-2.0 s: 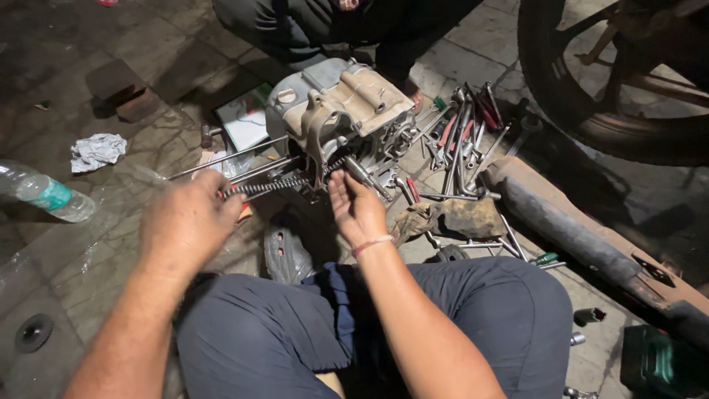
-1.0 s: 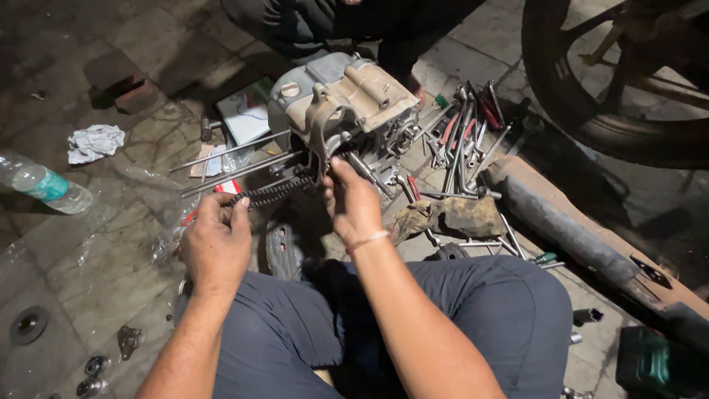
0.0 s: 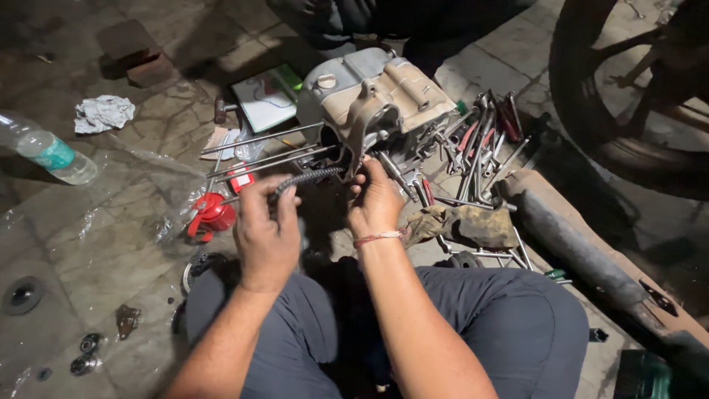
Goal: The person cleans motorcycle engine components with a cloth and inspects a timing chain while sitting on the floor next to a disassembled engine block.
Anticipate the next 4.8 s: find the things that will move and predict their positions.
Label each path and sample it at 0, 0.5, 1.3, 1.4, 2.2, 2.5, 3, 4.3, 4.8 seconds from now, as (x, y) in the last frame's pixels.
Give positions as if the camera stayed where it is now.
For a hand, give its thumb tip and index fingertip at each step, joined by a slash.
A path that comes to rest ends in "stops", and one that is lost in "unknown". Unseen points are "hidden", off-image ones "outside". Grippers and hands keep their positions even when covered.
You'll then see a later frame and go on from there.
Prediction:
metal timing chain: (321, 174) (324, 168) (318, 175) (313, 174) (317, 182) (328, 166) (328, 170) (319, 168) (335, 167)
left hand: (290, 191)/(280, 183) (277, 189)/(276, 176) (273, 205)/(268, 187) (270, 205)/(263, 188) (279, 205)/(279, 188) (281, 182)/(300, 164) (284, 186)/(298, 172) (282, 205)/(279, 188) (283, 169)/(294, 159)
right hand: (367, 157)/(369, 162) (370, 155)/(373, 159) (367, 156)/(367, 162) (362, 158)/(361, 164) (364, 161)/(364, 167) (362, 162)/(361, 168) (372, 160)/(369, 166) (378, 146)/(377, 146) (412, 160)/(421, 149)

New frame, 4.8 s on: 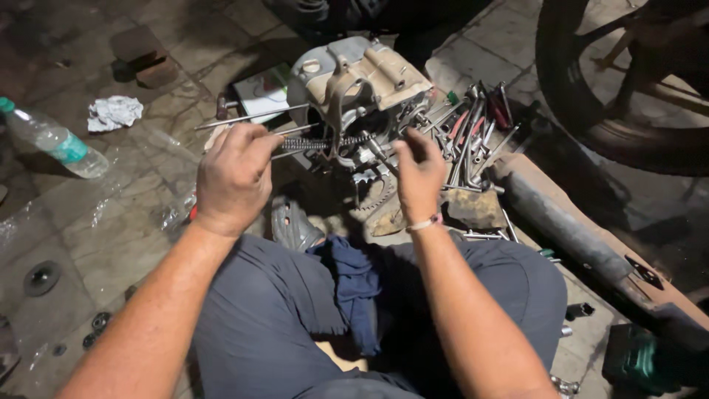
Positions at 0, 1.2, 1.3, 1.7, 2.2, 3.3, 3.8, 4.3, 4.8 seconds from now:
metal timing chain: (316, 145) (295, 161) (304, 159) (334, 147) (334, 150) (335, 148) (334, 148) (346, 143) (351, 140)
left hand: (266, 148)/(276, 137) (248, 195)/(247, 182) (254, 196)/(256, 185) (270, 174)/(268, 167) (269, 170)/(274, 160) (277, 176)/(277, 165) (268, 177)/(270, 162) (286, 164)/(288, 152) (295, 146)/(291, 140)
right hand: (396, 141)/(405, 131) (371, 156)/(368, 148) (373, 153)/(370, 143) (394, 153)/(396, 147) (390, 150)/(390, 145) (390, 149)/(392, 140) (385, 154)/(393, 138) (389, 155)/(405, 142) (387, 154)/(405, 141)

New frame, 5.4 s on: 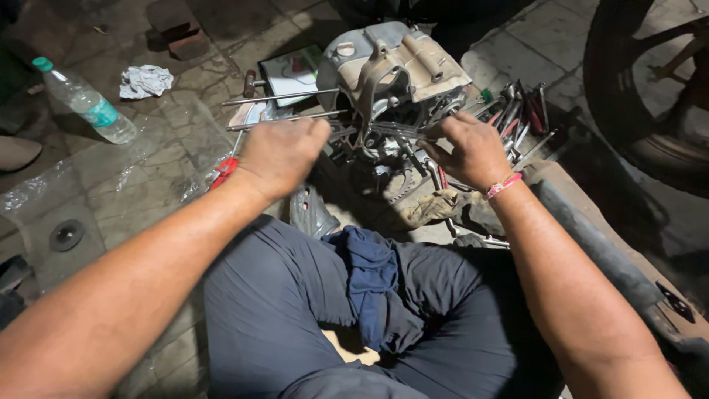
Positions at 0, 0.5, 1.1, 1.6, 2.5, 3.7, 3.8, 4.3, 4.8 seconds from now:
metal timing chain: (374, 130) (326, 133) (314, 132) (335, 127) (379, 131) (348, 130) (341, 131) (325, 139) (322, 154)
left hand: (306, 144)/(310, 136) (259, 162)/(256, 152) (258, 158)/(239, 147) (291, 135)/(264, 135) (349, 125)/(322, 113) (304, 137)/(285, 130) (287, 134)/(276, 122) (263, 157)/(260, 140) (268, 155)/(259, 143)
right hand: (424, 145)/(436, 134) (394, 149)/(395, 137) (383, 140)/(392, 124) (398, 133)/(413, 121) (416, 162)/(438, 158) (422, 122)/(426, 121) (413, 124)/(415, 122) (394, 164)/(391, 162) (383, 137)/(386, 135)

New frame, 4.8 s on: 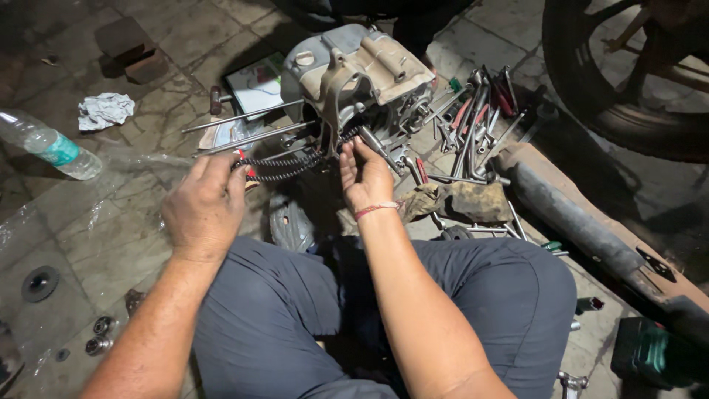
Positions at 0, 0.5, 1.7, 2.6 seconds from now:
metal timing chain: (299, 164) (300, 165) (298, 184) hidden
dark blue cloth: (350, 283) (350, 283) (350, 283) (316, 282)
left hand: (244, 170)/(234, 160) (250, 187)/(243, 175) (271, 213)/(260, 207) (364, 272)/(354, 247)
right hand: (358, 142)/(361, 139) (373, 141)/(370, 137) (391, 146)/(394, 137) (372, 255)/(363, 246)

